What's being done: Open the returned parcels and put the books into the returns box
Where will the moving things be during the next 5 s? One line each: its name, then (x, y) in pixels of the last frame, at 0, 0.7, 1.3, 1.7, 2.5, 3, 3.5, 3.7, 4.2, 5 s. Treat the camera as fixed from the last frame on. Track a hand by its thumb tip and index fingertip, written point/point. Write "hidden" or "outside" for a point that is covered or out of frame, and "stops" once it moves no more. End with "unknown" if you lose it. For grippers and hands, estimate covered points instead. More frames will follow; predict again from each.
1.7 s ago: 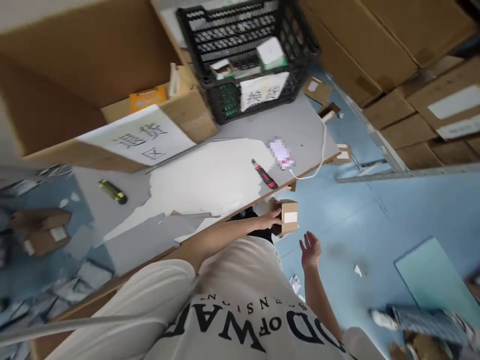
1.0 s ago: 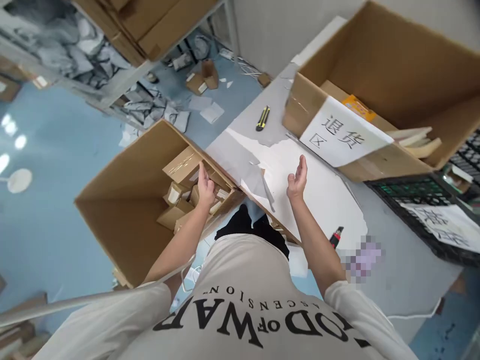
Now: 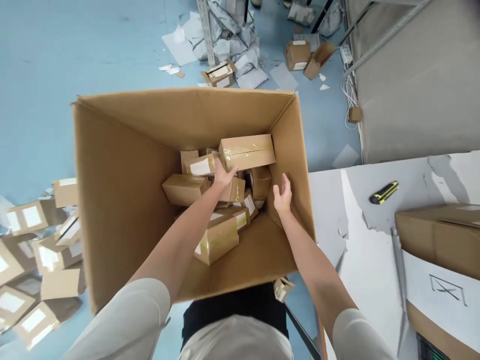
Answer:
long taped cardboard parcel: (247, 152) (242, 155) (241, 187) (307, 267) outside outside (399, 356) outside (394, 348) outside
left hand: (239, 169)/(219, 158) (227, 167)/(220, 161) (183, 221)/(177, 180) (225, 321)/(232, 233) outside/(413, 326) outside/(400, 315) (383, 335)/(368, 308) (407, 342)/(376, 315) (399, 319)/(367, 304) (389, 344)/(367, 320)
right hand: (275, 188)/(284, 175) (268, 161)/(270, 154) (294, 217)/(297, 189) (380, 359)/(376, 290) outside outside outside outside outside outside

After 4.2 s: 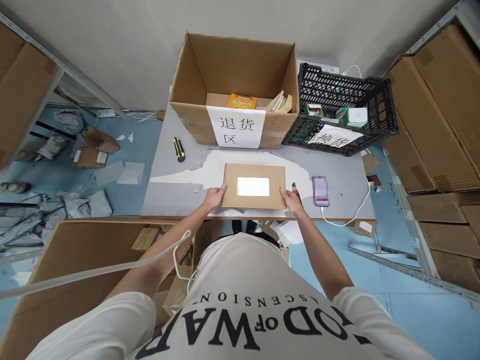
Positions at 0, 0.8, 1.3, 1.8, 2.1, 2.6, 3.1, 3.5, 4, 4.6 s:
left hand: (226, 186)/(226, 197) (227, 204)/(224, 206) (231, 189)/(220, 200) (227, 208)/(227, 200) (230, 210)/(230, 205) (228, 191)/(223, 201) (220, 187)/(223, 192) (230, 210)/(229, 205) (224, 199)/(223, 202) (231, 196)/(227, 196)
right hand: (282, 190)/(278, 196) (283, 205)/(280, 203) (282, 191)/(290, 204) (277, 213)/(279, 200) (275, 211)/(275, 206) (281, 193)/(282, 204) (287, 196)/(280, 195) (274, 213)/(273, 207) (284, 199)/(283, 204) (281, 196)/(290, 206)

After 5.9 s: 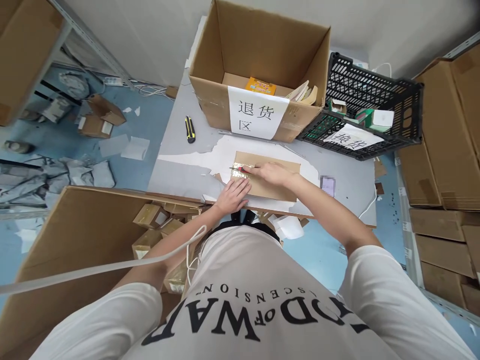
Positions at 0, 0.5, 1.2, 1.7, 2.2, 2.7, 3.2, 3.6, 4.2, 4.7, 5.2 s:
red and black utility knife: (253, 169) (283, 176) (336, 194) (329, 194) (328, 208) (334, 217) (312, 207) (321, 161) (310, 161) (288, 210) (307, 195)
left hand: (247, 201)/(252, 186) (248, 203)/(251, 186) (254, 202)/(253, 178) (255, 199)/(253, 166) (255, 200)/(255, 167) (256, 194)/(252, 163) (241, 157)/(242, 154) (235, 185)/(233, 181) (231, 191)/(231, 183) (256, 138)/(258, 136) (239, 146)/(239, 143)
right hand: (252, 178)/(243, 169) (291, 178)/(273, 177) (329, 199)/(325, 187) (313, 199)/(310, 187) (319, 214)/(313, 202) (322, 221)/(327, 207) (299, 207)/(300, 206) (308, 162)/(309, 161) (299, 163)/(302, 162) (280, 212)/(278, 209) (299, 194)/(298, 192)

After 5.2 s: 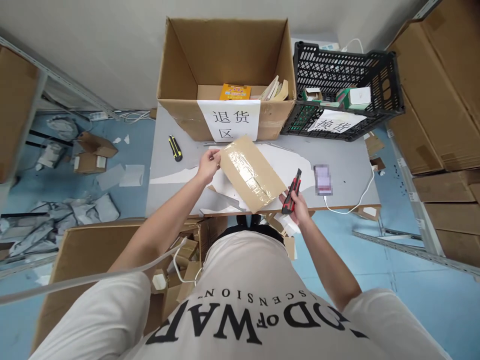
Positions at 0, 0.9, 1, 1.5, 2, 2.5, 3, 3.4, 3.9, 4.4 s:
red and black utility knife: (292, 193) (289, 187) (288, 189) (293, 191) (294, 210) (282, 195) (208, 184) (213, 182) (284, 183) (302, 175)
left hand: (222, 156)/(221, 153) (237, 195)/(226, 168) (240, 198)/(227, 167) (242, 197)/(227, 168) (241, 199)/(227, 169) (239, 201)/(235, 182) (234, 203)/(234, 184) stops
right hand: (290, 190)/(290, 188) (285, 189)/(290, 175) (284, 193)/(288, 178) (290, 198)/(289, 180) (291, 214)/(288, 196) (294, 202)/(287, 179) (238, 178)/(222, 172) (240, 178)/(228, 174) (307, 185)/(283, 178) (308, 186)/(306, 170)

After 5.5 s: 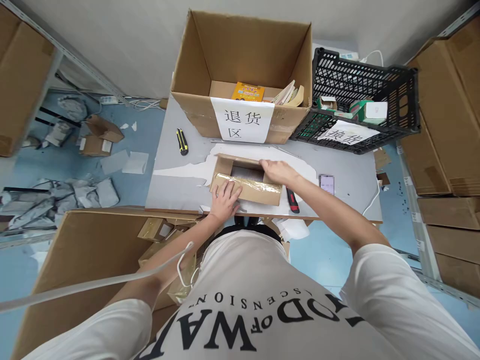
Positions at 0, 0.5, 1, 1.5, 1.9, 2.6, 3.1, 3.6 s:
long taped cardboard parcel: (247, 181) (247, 175) (247, 174) (249, 174) (252, 174) (256, 175) (255, 171) (255, 177)
left hand: (237, 206)/(241, 188) (237, 204)/(241, 187) (214, 196)/(221, 165) (223, 195)/(224, 166) (226, 196)/(227, 166) (225, 186)/(231, 166) (253, 187)/(245, 181) (243, 201)/(221, 164)
right hand: (267, 168)/(261, 163) (266, 143)/(268, 145) (252, 199)/(253, 182) (262, 197)/(261, 191) (280, 196)/(274, 182) (283, 200)/(274, 196) (265, 181)/(269, 173) (277, 195)/(295, 162)

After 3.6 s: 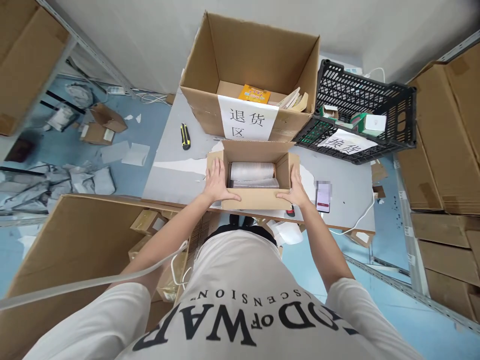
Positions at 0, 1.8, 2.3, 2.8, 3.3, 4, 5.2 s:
long taped cardboard parcel: (254, 177) (250, 171) (253, 180) (239, 187) (226, 193) stops
dark-covered book: (253, 176) (252, 173) (259, 173) (277, 174) (258, 165) (283, 165) (273, 164)
white foam wrapping sheet: (252, 173) (247, 167) (253, 179) (264, 200) (243, 196) (187, 130) (164, 172)
left hand: (240, 200)/(222, 161) (242, 194)/(223, 160) (241, 195)/(221, 160) (250, 198)/(240, 175) (242, 182)/(240, 172) (152, 147)/(154, 149) (232, 165)/(233, 162)
right hand: (274, 196)/(294, 166) (262, 169)/(267, 170) (278, 170)/(282, 167) (292, 197)/(306, 189) (287, 199)/(294, 183) (299, 182)/(300, 170) (317, 173)/(315, 171)

